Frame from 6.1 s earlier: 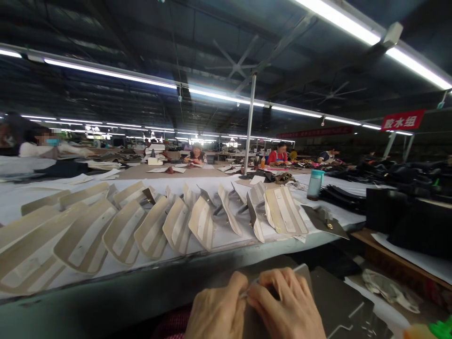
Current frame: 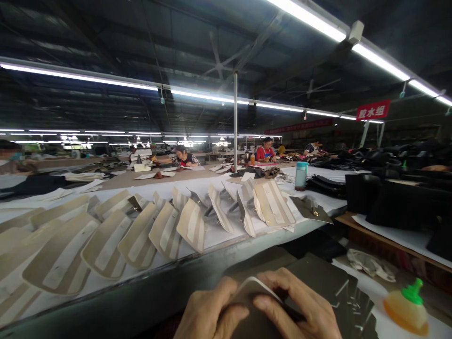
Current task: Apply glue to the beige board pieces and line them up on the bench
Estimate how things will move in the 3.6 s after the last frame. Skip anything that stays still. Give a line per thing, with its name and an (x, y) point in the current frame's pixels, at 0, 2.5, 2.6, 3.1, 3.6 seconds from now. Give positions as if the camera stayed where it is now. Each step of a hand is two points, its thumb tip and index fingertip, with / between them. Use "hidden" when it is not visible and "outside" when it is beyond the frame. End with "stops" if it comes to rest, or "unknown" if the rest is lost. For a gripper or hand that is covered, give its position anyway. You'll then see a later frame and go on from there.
taupe and beige layered board piece: (254, 315) (264, 324) (266, 322) (259, 317) (248, 320)
left hand: (239, 302)/(238, 309) (249, 303)/(251, 329) (248, 302)/(248, 329) (242, 296)/(237, 324) (235, 287)/(236, 317)
right hand: (257, 297)/(260, 289) (259, 276)/(263, 303) (266, 265)/(262, 294) (266, 288)/(260, 296) (248, 297)/(249, 308)

